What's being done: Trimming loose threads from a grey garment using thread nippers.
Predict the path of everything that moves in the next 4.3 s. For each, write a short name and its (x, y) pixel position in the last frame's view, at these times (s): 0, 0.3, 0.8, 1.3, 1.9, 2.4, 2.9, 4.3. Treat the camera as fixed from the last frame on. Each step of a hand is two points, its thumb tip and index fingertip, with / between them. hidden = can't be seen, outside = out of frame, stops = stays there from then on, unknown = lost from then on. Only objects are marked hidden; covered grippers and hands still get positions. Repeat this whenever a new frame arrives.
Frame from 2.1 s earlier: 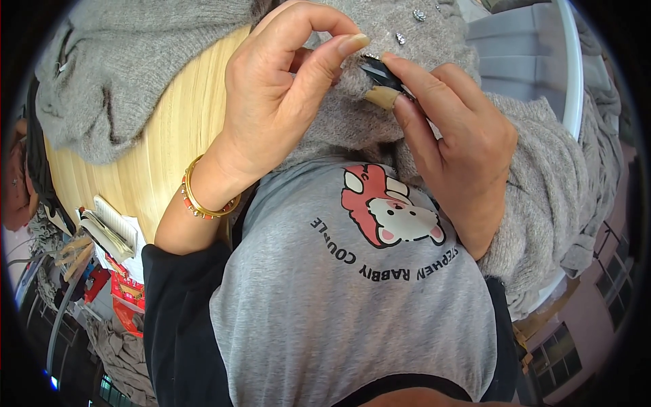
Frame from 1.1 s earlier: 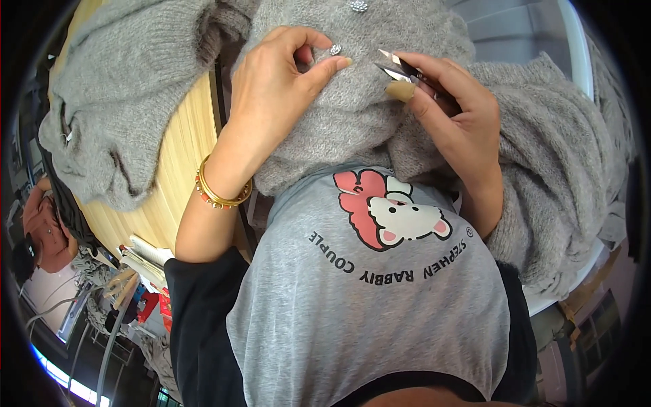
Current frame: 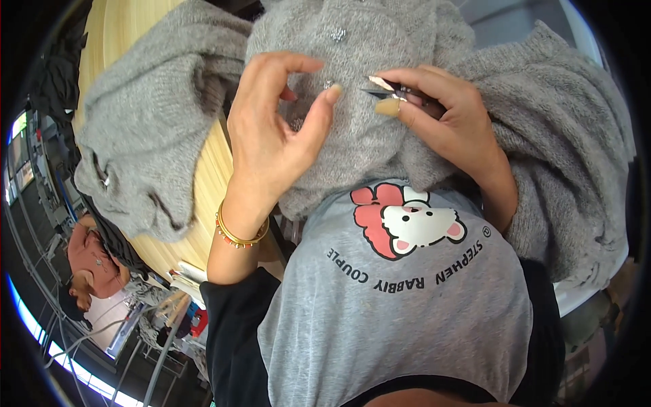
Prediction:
black thread nippers: (401, 95) (408, 94) (411, 90) (414, 85) (398, 69) (390, 79) (393, 82) (401, 114)
grey knit cardigan: (351, 107) (353, 101) (352, 102) (348, 105) (348, 121) (346, 128) (354, 129) (346, 112)
left hand: (330, 92)/(318, 70) (343, 43)/(323, 30) (341, 51)/(322, 41) (321, 49)/(317, 40) (329, 77)/(326, 66) (330, 78)/(326, 73) (330, 77)/(330, 72) (331, 70)/(325, 34)
right hand: (400, 107)/(385, 75) (409, 107)/(390, 73) (406, 101)/(392, 70) (409, 101)/(394, 68) (407, 87)/(380, 45) (402, 91)/(372, 56) (403, 97)/(376, 61) (411, 124)/(387, 98)

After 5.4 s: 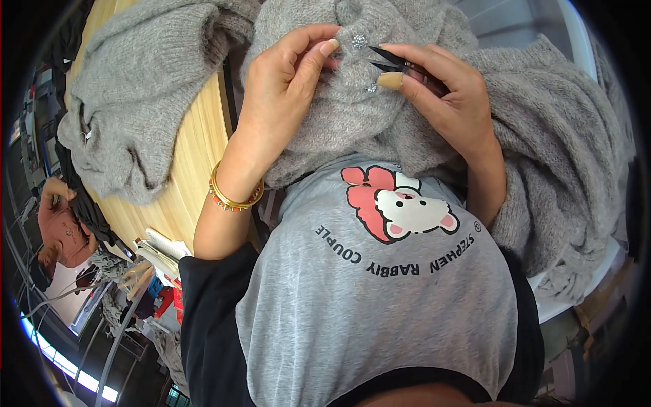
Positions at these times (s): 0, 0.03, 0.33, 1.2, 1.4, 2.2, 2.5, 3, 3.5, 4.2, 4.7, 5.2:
black thread nippers: (407, 68) (407, 68) (406, 67) (454, 56) (475, 67) (470, 100) (462, 98) (471, 53) (452, 66) (467, 189) (580, 165) (576, 166)
grey knit cardigan: (346, 102) (345, 102) (343, 103) (374, 96) (297, 70) (225, 65) (218, 70) (175, 86) (184, 71) (192, 139) stops
grey knit cardigan: (554, 148) (554, 148) (554, 148) (554, 148) (554, 148) (554, 148) (554, 148) (554, 148) (554, 148) (554, 148) (503, 104) (418, 61)
left hand: (330, 46)/(337, 34) (330, 46)/(337, 35) (323, 43)/(325, 37) outside/(356, 10) unknown
right hand: (402, 81)/(387, 47) (401, 81)/(386, 47) (400, 81)/(386, 45) (443, 68)/(442, 31) (467, 77)/(470, 43) (451, 112)/(458, 65) (441, 109)/(447, 67) (465, 62)/(460, 29) (438, 79)/(438, 42) (453, 191)/(490, 149) (576, 187)/(600, 135) (561, 189)/(591, 127)

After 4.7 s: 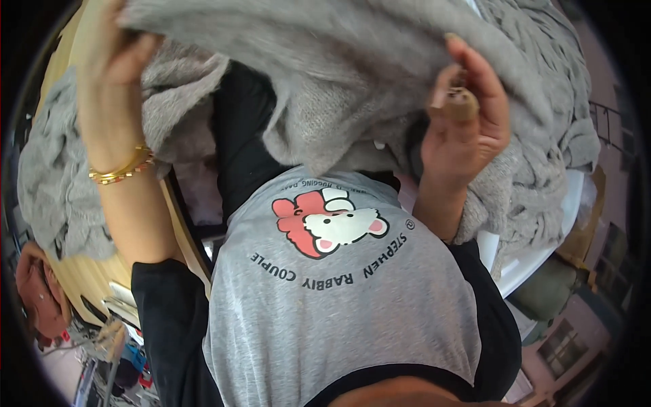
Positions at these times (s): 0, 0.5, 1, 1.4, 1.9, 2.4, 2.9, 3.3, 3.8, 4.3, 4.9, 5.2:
black thread nippers: (458, 81) (456, 86) (389, 59) (384, 78) (425, 168) (457, 148) (503, 117) (544, 89) hidden hidden outside (275, 7)
grey knit cardigan: (66, 168) (66, 168) (110, 131) (96, 121) (94, 146) stops
grey knit cardigan: (356, 66) (319, 78) (375, 80) (396, 76) (415, 99) (418, 60) (448, 105) (406, 80) (498, 74) outside (286, 89) (290, 91)
left hand: outside (80, 59)/(74, 58) (168, 96)/(139, 65) (83, 123)/(86, 102) (299, 100)/(310, 73) (261, 109)/(293, 81) (285, 127)/(310, 125) outside (487, 64)/(499, 53) (126, 17)/outside (209, 64)/(230, 57) (210, 44)/(233, 42)
right hand: (460, 99)/(471, 46) (445, 110)/(460, 47) (374, 58)/(393, 24) (372, 79)/(377, 67) (407, 186)/(393, 177) (578, 99)/(560, 47) unknown

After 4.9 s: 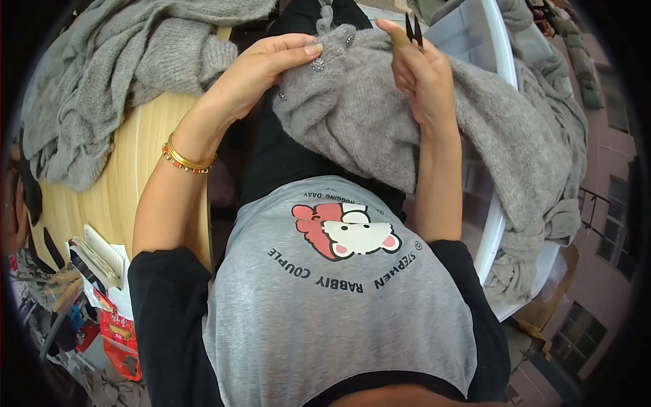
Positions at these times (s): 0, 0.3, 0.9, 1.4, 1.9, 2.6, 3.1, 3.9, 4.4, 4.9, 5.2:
black thread nippers: (415, 35) (380, 31) (425, 46) (438, 52) (416, 57) (367, 71) (376, 84) (362, 58) (388, 57) (395, 58) (395, 68)
grey knit cardigan: (387, 107) (375, 112) (386, 106) (381, 102) (384, 84) (382, 101) (377, 101) (362, 109) (376, 103) (378, 107) (380, 108)
left hand: (315, 48)/(330, 53) (317, 31)/(332, 41) (332, 51)/(348, 59) (336, 70)/(341, 63) (334, 51)/(339, 47) (348, 48)/(352, 51) (362, 67)/(372, 68) (322, 44)/(329, 48) (327, 59)/(334, 53) (342, 76)/(348, 68) (332, 62)/(336, 59)
right hand: (400, 37)/(379, 24) (371, 35)/(345, 34) (431, 43)/(429, 56) (431, 54)/(429, 67) (411, 42)/(415, 31) (376, 78)/(359, 67) (381, 83)/(360, 77) (358, 69)/(341, 57) (374, 63)/(372, 70) (382, 65)/(381, 72) (382, 76)/(376, 74)

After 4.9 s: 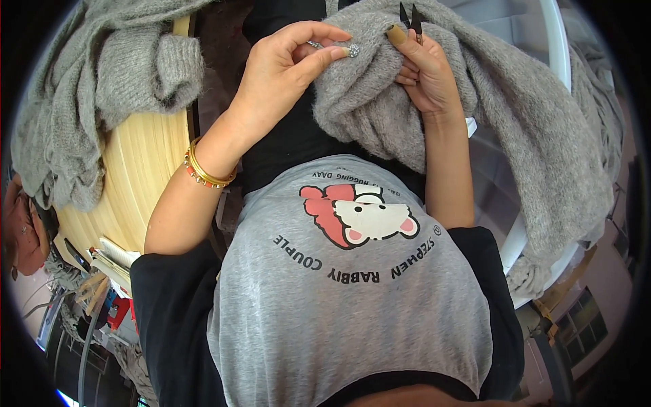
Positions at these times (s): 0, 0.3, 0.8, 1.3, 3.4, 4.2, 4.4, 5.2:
black thread nippers: (414, 24) (414, 38) (381, 64) (384, 69) hidden (380, 93) (382, 90) (368, 90)
grey knit cardigan: (392, 92) (395, 95) (398, 110) (402, 117) outside (118, 106) (90, 126) outside
left hand: (339, 53)/(348, 41) (322, 38)/(330, 32) (345, 35)/(349, 40) (349, 63)/(360, 63) unknown
right hand: (396, 34)/(396, 42) (397, 49)/(388, 45) (391, 81)/(371, 55) (395, 79)/(374, 53) (440, 191)/(412, 166) (388, 106)/(371, 85) (389, 103)/(370, 81) (361, 116)/(348, 93)

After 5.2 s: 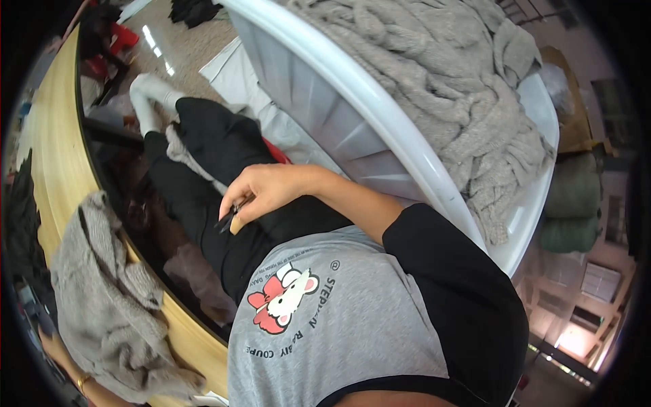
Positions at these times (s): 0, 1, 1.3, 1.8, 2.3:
black thread nippers: (230, 217) hidden hidden hidden (239, 201)
grey knit cardigan: (417, 71) (435, 99) (447, 106) (476, 124) (444, 103)
right hand: (235, 235)/(225, 226) (238, 208)/(245, 210) (244, 201)/(251, 204) (259, 196)/(265, 199) (244, 210)/(244, 212)

